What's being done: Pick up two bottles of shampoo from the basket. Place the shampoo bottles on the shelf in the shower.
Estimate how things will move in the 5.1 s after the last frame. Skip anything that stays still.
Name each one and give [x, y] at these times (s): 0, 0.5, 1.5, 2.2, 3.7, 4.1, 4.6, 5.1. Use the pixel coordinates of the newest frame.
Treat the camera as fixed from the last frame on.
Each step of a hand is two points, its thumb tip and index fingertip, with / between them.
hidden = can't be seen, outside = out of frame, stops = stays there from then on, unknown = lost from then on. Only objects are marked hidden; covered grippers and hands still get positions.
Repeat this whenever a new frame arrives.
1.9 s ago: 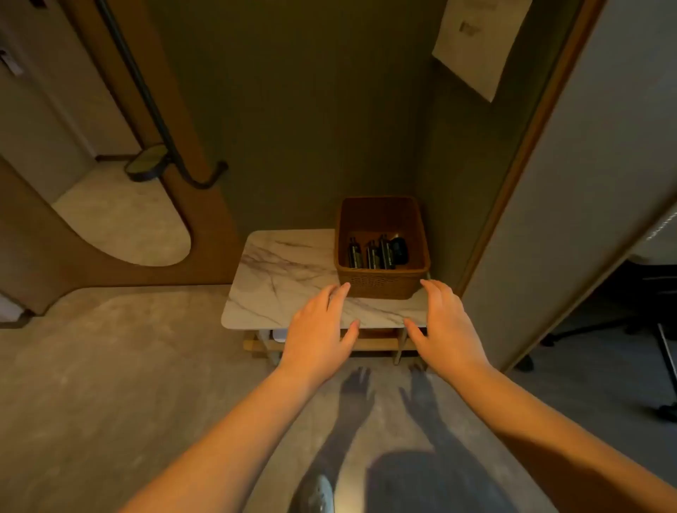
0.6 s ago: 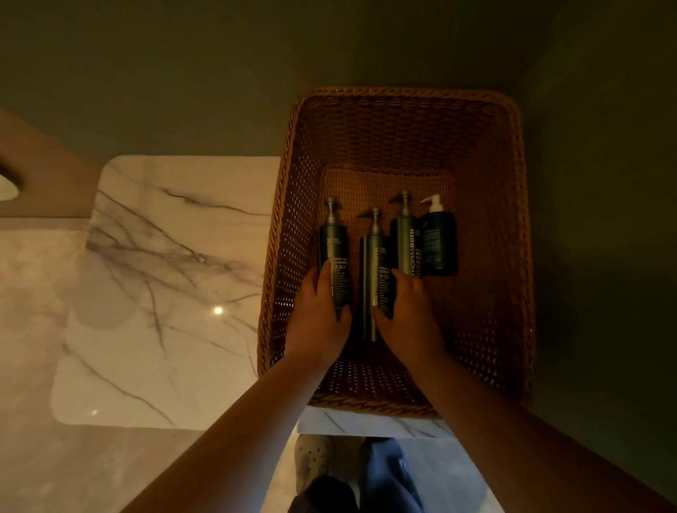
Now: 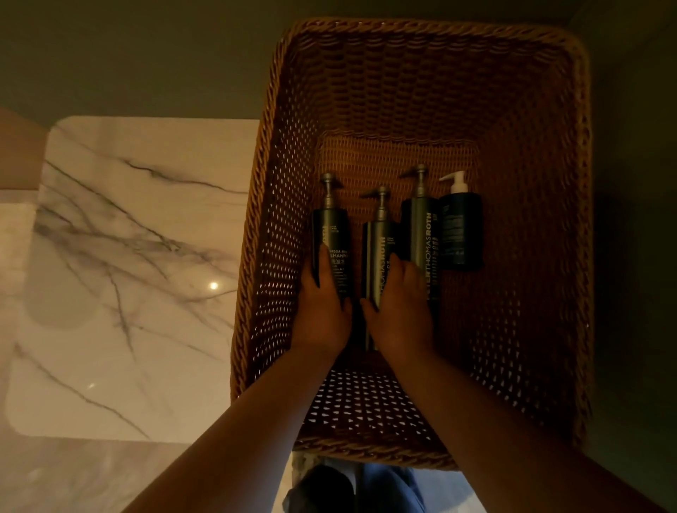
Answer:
green shampoo pump bottle: [333, 262] [335, 269] [139, 236] hidden hidden hidden hidden hidden
green conditioner pump bottle: [380, 273] [373, 266] [461, 250] hidden hidden hidden hidden hidden
left hand: [347, 293]/[320, 242] [354, 312]/[322, 256] unknown
right hand: [363, 291]/[395, 247] [352, 291]/[394, 243] [358, 340]/[564, 139] unknown

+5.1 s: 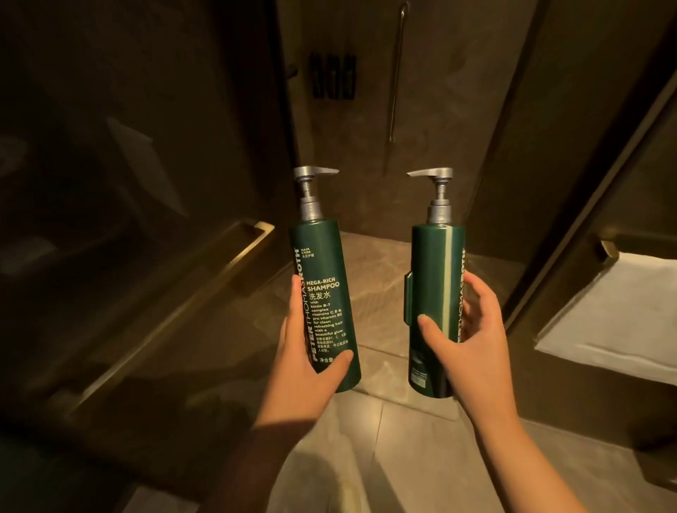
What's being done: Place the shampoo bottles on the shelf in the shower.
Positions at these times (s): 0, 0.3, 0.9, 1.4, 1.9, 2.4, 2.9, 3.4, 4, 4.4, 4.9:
green shampoo pump bottle: [324, 294] [336, 188] [378, 98] [326, 70] [257, 36] [206, 9] [176, 17] [169, 29] [170, 32] [167, 31] [145, 33]
green conditioner pump bottle: [436, 298] [417, 199] [428, 101] [369, 66] [297, 38] [241, 14] [209, 15] [199, 22] [196, 21] [185, 29] [167, 29]
left hand: [350, 354]/[295, 277] [355, 238]/[319, 176] [392, 129]/[366, 88] [347, 89]/[321, 54] [287, 53]/[266, 13] [247, 27]/outside [217, 34]/outside [210, 45]/[193, 1] [211, 48]/[195, 7] [209, 51]/[197, 8] [193, 54]/[176, 16]
right hand: [417, 322]/[458, 270] [403, 218]/[434, 180] [419, 113]/[438, 86] [367, 75]/[375, 49] [302, 45]/[305, 15] [256, 20]/outside [226, 18]/outside [217, 26]/outside [218, 29]/outside [217, 47]/[205, 16] [200, 45]/[187, 16]

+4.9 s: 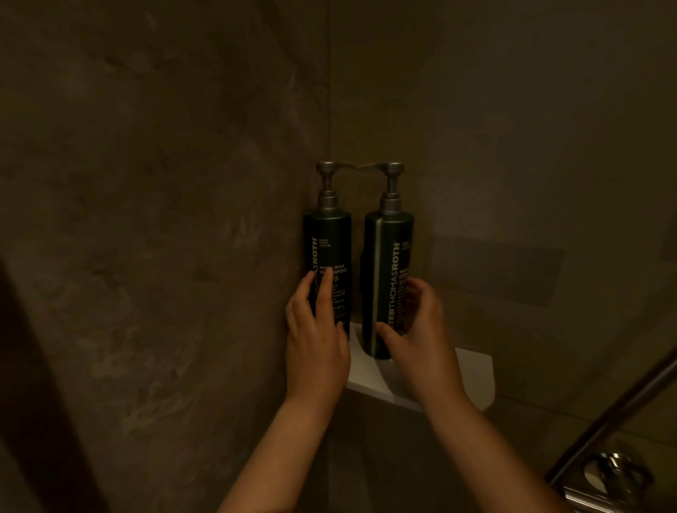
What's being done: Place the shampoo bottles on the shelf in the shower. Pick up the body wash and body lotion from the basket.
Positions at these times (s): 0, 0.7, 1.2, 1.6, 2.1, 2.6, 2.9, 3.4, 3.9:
green conditioner pump bottle: [387, 273] [376, 283] [376, 283] hidden hidden hidden hidden hidden hidden
left hand: [340, 325]/[324, 271] [348, 353]/[332, 308] outside unknown
right hand: [375, 323]/[405, 274] [375, 339]/[394, 292] outside unknown

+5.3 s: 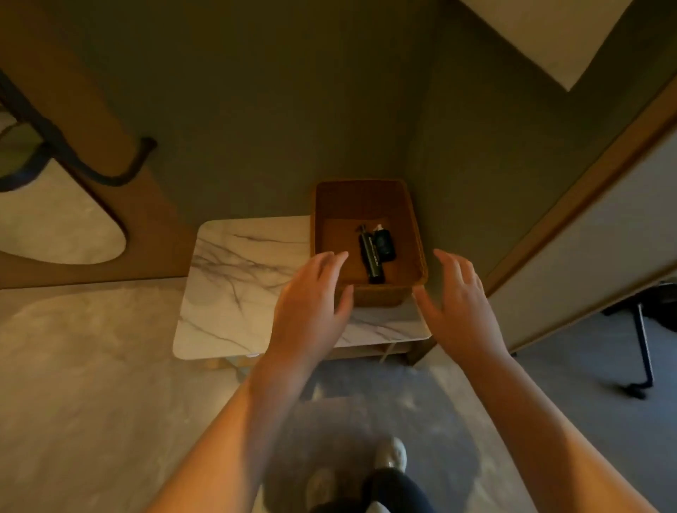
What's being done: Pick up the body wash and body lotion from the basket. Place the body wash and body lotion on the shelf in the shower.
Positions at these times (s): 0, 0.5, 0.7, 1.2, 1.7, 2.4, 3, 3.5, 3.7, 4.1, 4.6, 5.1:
green body cleanser pump bottle: [371, 257] [371, 257] [371, 257] [371, 257] [371, 256] [362, 253] [358, 228] [336, 131] [323, 69] outside outside hidden
small blue bottle with white pump: [384, 244] [384, 244] [384, 244] [384, 244] [383, 243] [379, 245] [379, 223] [367, 113] [359, 49] outside outside hidden
left hand: [351, 286]/[343, 252] [362, 221]/[352, 200] [365, 218]/[356, 200] [375, 241]/[368, 226] [376, 252]/[367, 235] [369, 258]/[357, 234] [365, 233]/[350, 205] [351, 139]/[321, 90] [341, 82]/[300, 14] [292, 29]/outside outside unknown
right hand: [414, 285]/[437, 246] [394, 208]/[404, 187] [391, 204]/[399, 186] [382, 231]/[387, 219] [379, 243]/[385, 230] [372, 248]/[382, 232] [371, 226]/[383, 209] [357, 124]/[377, 87] [348, 69]/[376, 12] [313, 2]/outside outside unknown

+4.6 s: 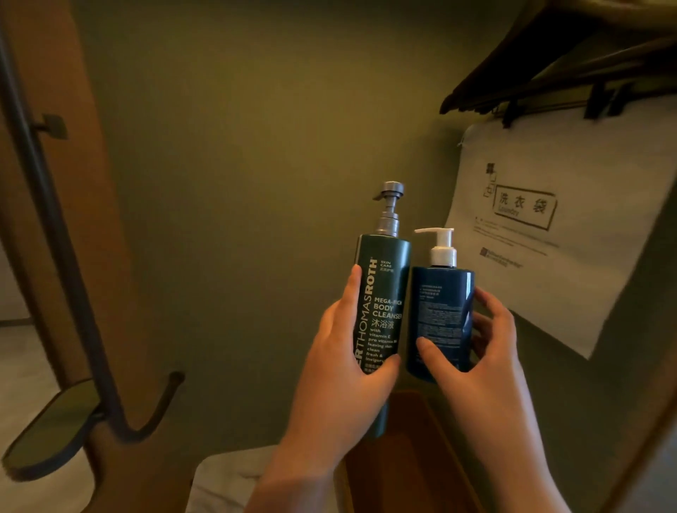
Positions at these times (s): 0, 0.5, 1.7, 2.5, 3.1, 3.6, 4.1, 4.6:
green body cleanser pump bottle: [378, 319] outside hidden hidden hidden hidden hidden hidden

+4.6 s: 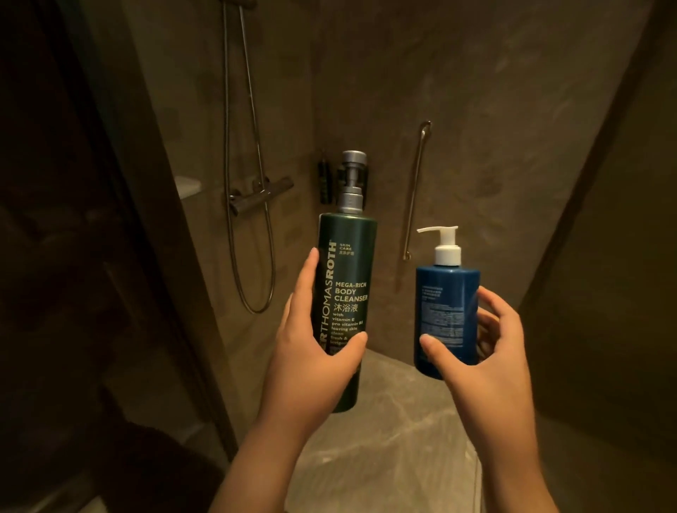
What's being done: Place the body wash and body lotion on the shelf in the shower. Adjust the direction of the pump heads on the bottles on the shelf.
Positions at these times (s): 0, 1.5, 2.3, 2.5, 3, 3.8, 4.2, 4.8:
green body cleanser pump bottle: [344, 298] [210, 157] [156, 136] [155, 138] [157, 134] [134, 138] [129, 139] [138, 135]
small blue bottle with white pump: [446, 315] [242, 158] [187, 153] [185, 154] [183, 154] [171, 154] [168, 155] [175, 146]
left hand: [367, 335]/[316, 253] [228, 168]/[198, 130] [181, 154]/[148, 116] [181, 157]/[150, 120] [178, 158]/[154, 131] [163, 176]/[153, 154] [164, 177]/[151, 159] [138, 162]/[114, 142]
right hand: [423, 338]/[482, 286] [239, 174]/[247, 142] [184, 169]/[191, 137] [182, 171]/[188, 139] [192, 170]/[197, 146] [182, 175]/[181, 156] [181, 174]/[177, 163] [167, 129]/[161, 119]

